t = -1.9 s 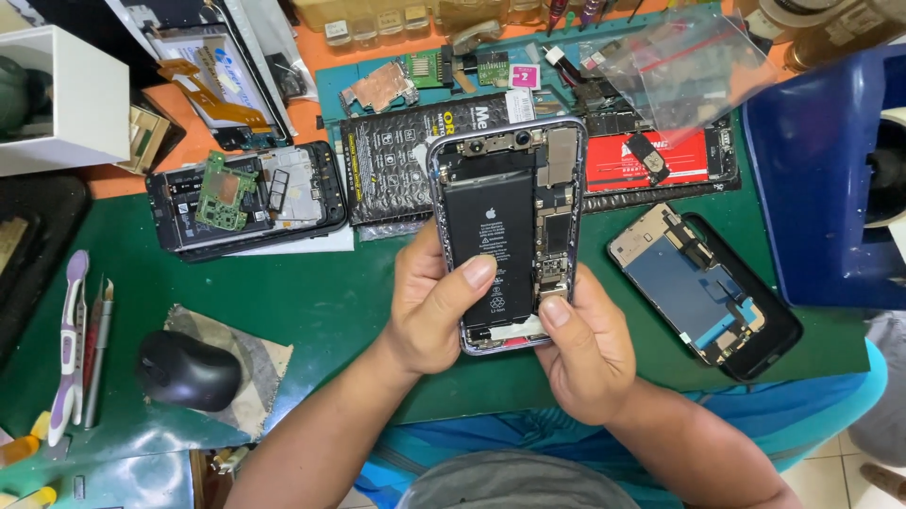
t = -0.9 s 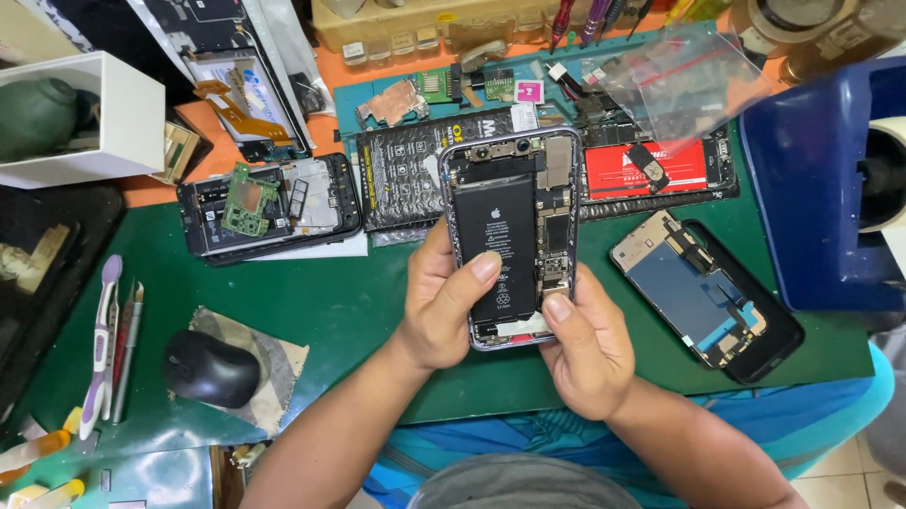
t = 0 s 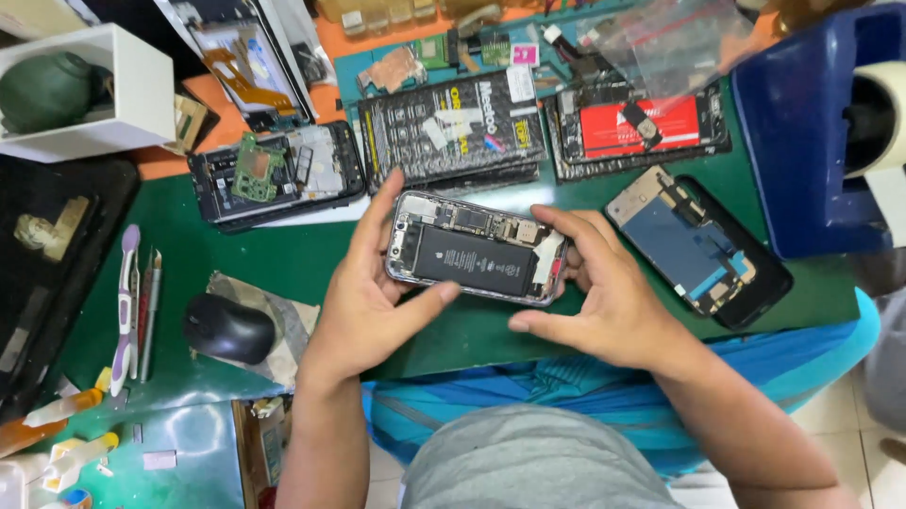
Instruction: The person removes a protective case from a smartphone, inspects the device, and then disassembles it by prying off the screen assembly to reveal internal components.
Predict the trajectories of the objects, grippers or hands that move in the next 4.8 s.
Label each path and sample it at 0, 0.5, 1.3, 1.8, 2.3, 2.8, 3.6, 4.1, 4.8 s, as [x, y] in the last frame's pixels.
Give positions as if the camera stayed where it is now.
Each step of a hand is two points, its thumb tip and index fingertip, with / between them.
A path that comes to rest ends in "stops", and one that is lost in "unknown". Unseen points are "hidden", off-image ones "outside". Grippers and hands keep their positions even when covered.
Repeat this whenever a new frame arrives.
opened smartphone body with battery: [477, 249] [500, 297] [515, 297] stops
phone screen assembly with blue backing: [679, 242] [679, 242] [685, 244] [542, 309] [471, 247] [491, 249] [500, 239] stops
left hand: [451, 285]/[396, 179] [472, 349]/[440, 266] [479, 362]/[435, 260] [521, 351]/[554, 251] [407, 256]/[447, 233] [441, 256]/[447, 229] [457, 247]/[462, 224] [455, 238]/[451, 209] [454, 243]/[452, 221]
right hand: [517, 325]/[537, 211] [538, 345]/[543, 256] [680, 318]/[748, 251] [595, 274]/[521, 270] [552, 287]/[551, 226] [529, 282]/[547, 233] [520, 279]/[517, 274] [528, 260]/[526, 254] [520, 284]/[512, 274]

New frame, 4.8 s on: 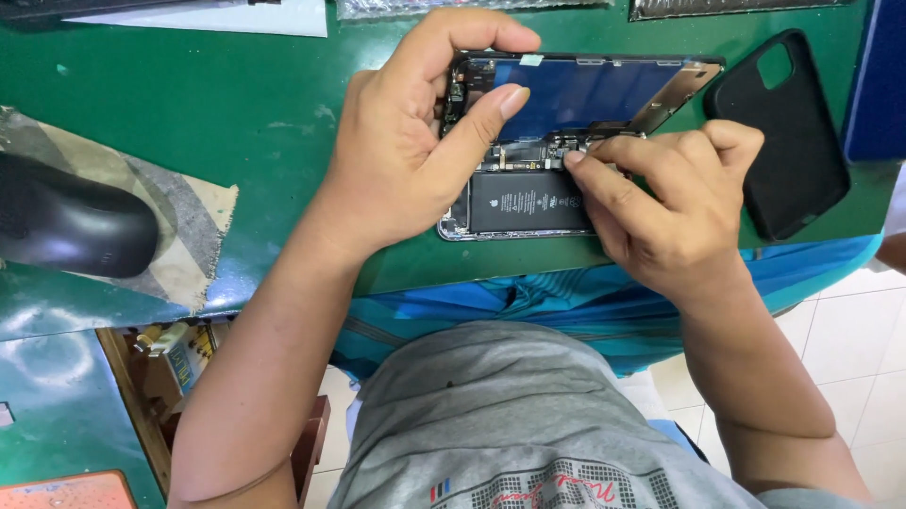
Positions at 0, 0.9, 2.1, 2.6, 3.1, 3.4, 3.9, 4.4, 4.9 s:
phone screen assembly with blue backing: [580, 99] [570, 95] [567, 103] [565, 106] [559, 103] [557, 102] stops
left hand: [516, 91]/[519, 45] [508, 88]/[511, 41] [502, 98]/[509, 53] [506, 104]/[513, 60] [496, 99]/[507, 54] stops
right hand: [586, 174]/[572, 157] [581, 170]/[604, 173] [560, 190]/[558, 159] [558, 197]/[551, 166] [550, 188]/[549, 166] [552, 184]/[545, 165] [560, 184]/[549, 164] [553, 184]/[548, 158] [550, 188]/[543, 161]

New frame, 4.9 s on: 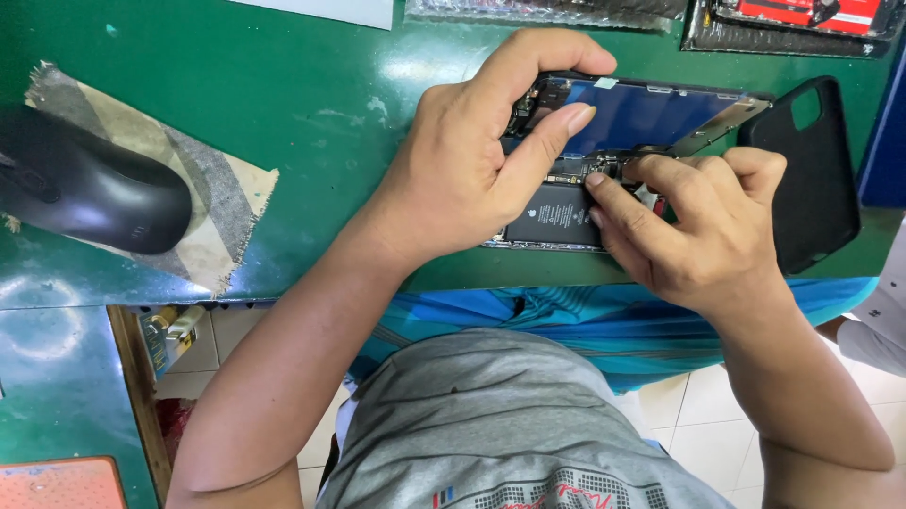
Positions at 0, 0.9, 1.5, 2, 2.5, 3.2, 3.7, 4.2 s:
phone screen assembly with blue backing: [636, 119] [633, 120] [633, 123] [640, 131] [638, 137] [633, 138] [634, 136] [663, 142]
left hand: [575, 114]/[597, 67] [576, 117]/[597, 69] [575, 117]/[597, 74] [581, 118]/[602, 75] [584, 126]/[602, 89] [576, 128]/[599, 91] [579, 129]/[603, 92] [600, 133]/[616, 91]
right hand: [597, 203]/[595, 177] [594, 201]/[594, 178] [588, 205]/[589, 176] [603, 224]/[621, 163] [595, 224]/[599, 176] [593, 213]/[595, 173] [602, 201]/[597, 174] [629, 218]/[610, 172]

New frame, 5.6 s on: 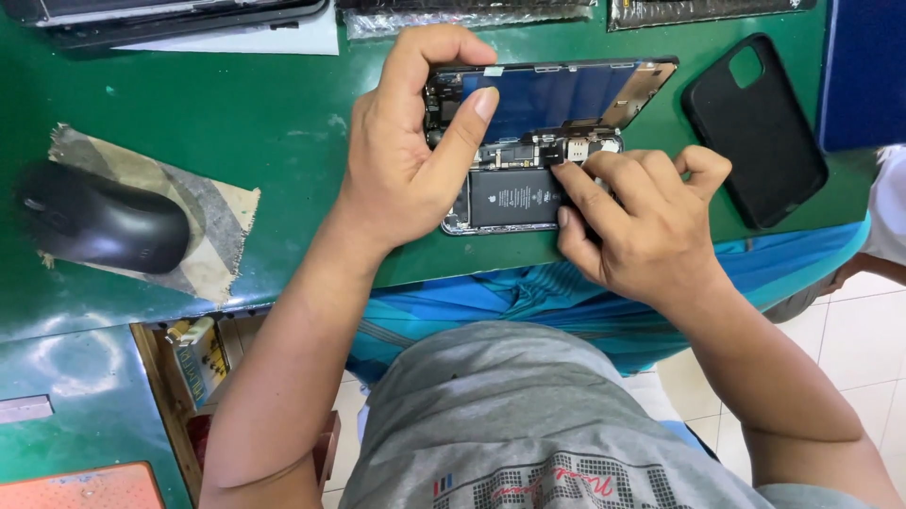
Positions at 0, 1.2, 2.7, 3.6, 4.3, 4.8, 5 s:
phone screen assembly with blue backing: [545, 102] [543, 106] [544, 108] [544, 104] [552, 108] [568, 107] [570, 105]
left hand: [480, 93]/[477, 59] [479, 94]/[477, 59] [482, 96]/[475, 61] [479, 94]/[476, 56] [490, 95]/[483, 62] [504, 98]/[498, 60] [508, 101]/[503, 63]
right hand: [564, 197]/[561, 167] [566, 203]/[561, 161] [576, 200]/[563, 162] [589, 197]/[560, 166] [573, 211]/[562, 170] [502, 258]/[542, 156] [496, 262]/[544, 148]

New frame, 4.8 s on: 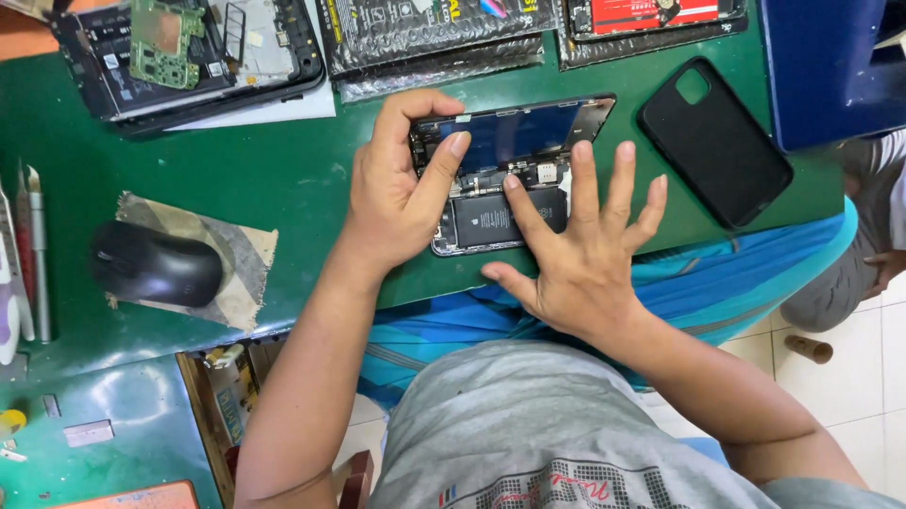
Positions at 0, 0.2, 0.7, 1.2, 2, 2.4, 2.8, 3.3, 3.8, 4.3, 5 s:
opened smartphone body with battery: [507, 209] [507, 209] [507, 209] [507, 209] [511, 207] [513, 200] [500, 157] stops
phone screen assembly with blue backing: [510, 137] [513, 135] [520, 134] [529, 190] [527, 203] [526, 196] [511, 150] [512, 152] [512, 153] [516, 156] [519, 157]
left hand: [457, 136]/[449, 108] [461, 138]/[454, 110] [467, 141]/[457, 116] [488, 208]/[484, 190] [465, 268]/[467, 156] [476, 241]/[480, 159] [448, 206]/[449, 75] [454, 216]/[449, 73] [453, 213]/[451, 77] [456, 206]/[452, 77] [455, 203]/[459, 84]
right hand: [481, 269]/[507, 179] [475, 273]/[505, 172] [539, 251]/[570, 198] [615, 185]/[611, 174] [590, 242]/[585, 229] [579, 225]/[614, 136] [558, 205]/[596, 101] [560, 204]/[595, 101] [559, 202]/[597, 101] [567, 191]/[605, 108] [567, 194]/[611, 110]

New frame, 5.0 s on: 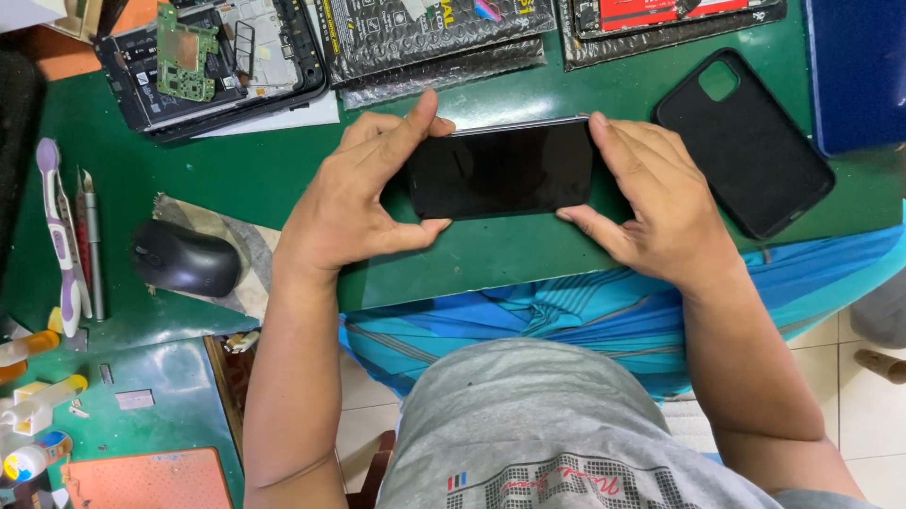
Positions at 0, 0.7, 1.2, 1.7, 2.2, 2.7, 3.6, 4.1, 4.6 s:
left hand: [444, 212]/[429, 103] [445, 213]/[431, 105] [443, 213]/[431, 100] [443, 213]/[432, 101] [442, 214]/[432, 99] [443, 217]/[407, 94] [447, 217]/[417, 88] stops
right hand: [557, 205]/[595, 123] [557, 208]/[595, 123] [557, 207]/[596, 124] [557, 209]/[597, 125] [558, 211]/[598, 127] [558, 212]/[599, 126] [485, 259]/[491, 188] [506, 239]/[506, 167] [548, 205]/[607, 127]

